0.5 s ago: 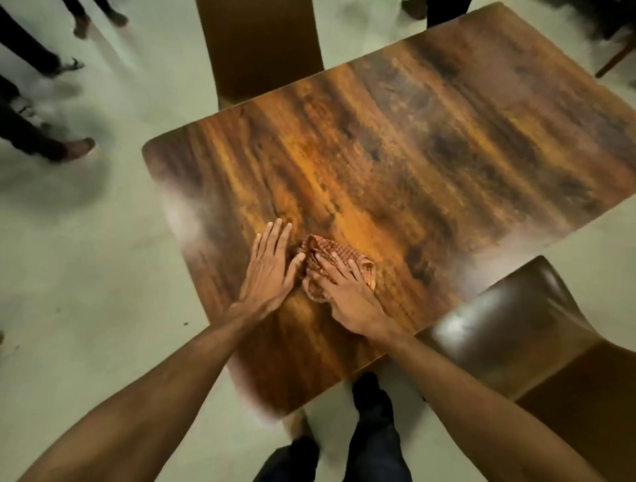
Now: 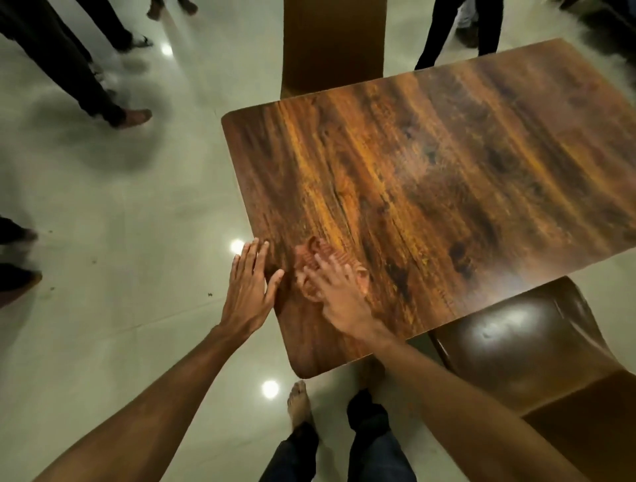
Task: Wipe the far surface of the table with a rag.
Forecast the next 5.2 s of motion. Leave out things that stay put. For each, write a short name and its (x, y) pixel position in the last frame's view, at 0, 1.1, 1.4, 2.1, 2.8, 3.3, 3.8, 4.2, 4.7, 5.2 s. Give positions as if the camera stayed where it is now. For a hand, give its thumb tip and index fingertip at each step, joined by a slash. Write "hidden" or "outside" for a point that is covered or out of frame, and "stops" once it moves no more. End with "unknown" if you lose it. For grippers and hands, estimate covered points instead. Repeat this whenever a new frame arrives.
red checkered rag: (330, 268) (338, 218) (326, 211) (319, 176) (393, 135) (486, 233) (406, 233) (341, 192) (265, 147) (307, 294)
left hand: (278, 269)/(264, 243) (291, 190)/(294, 172) (279, 168)/(288, 151) (270, 103)/(286, 92) (351, 75)/(368, 69) (409, 133)/(426, 127) (401, 169)/(423, 164) (346, 142)/(369, 138) (286, 109)/(309, 105) (283, 149)/(309, 141)
right hand: (325, 296)/(311, 261) (318, 237)/(324, 207) (303, 224)/(319, 192) (300, 175)/(325, 159) (374, 135)/(399, 124) (464, 222)/(492, 220) (376, 223)/(409, 213) (318, 182)/(347, 174) (242, 137)/(270, 120) (294, 280)/(325, 282)

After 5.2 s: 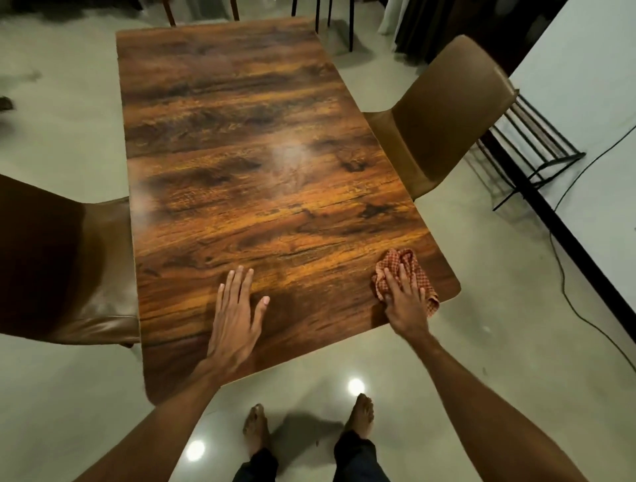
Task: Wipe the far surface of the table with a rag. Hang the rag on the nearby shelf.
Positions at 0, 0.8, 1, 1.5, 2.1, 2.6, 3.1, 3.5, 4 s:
red checkered rag: (405, 281) (505, 210) (530, 181) (592, 116) outside (614, 65) (569, 86) (532, 112) (519, 127)
left hand: (264, 298)/(249, 271) (512, 205)/(500, 199) (523, 165)/(527, 161) (600, 81)/(610, 75) (617, 63)/(619, 58) (601, 45)/(602, 35) (553, 71)/(560, 62) (516, 103)/(524, 96) (514, 117)/(516, 112)
right hand: (390, 295)/(391, 267) (506, 221)/(527, 186) (553, 184)/(579, 161) (610, 135)/(618, 114) outside outside (586, 104)/(592, 98) (549, 126)/(553, 120) (521, 142)/(525, 138)

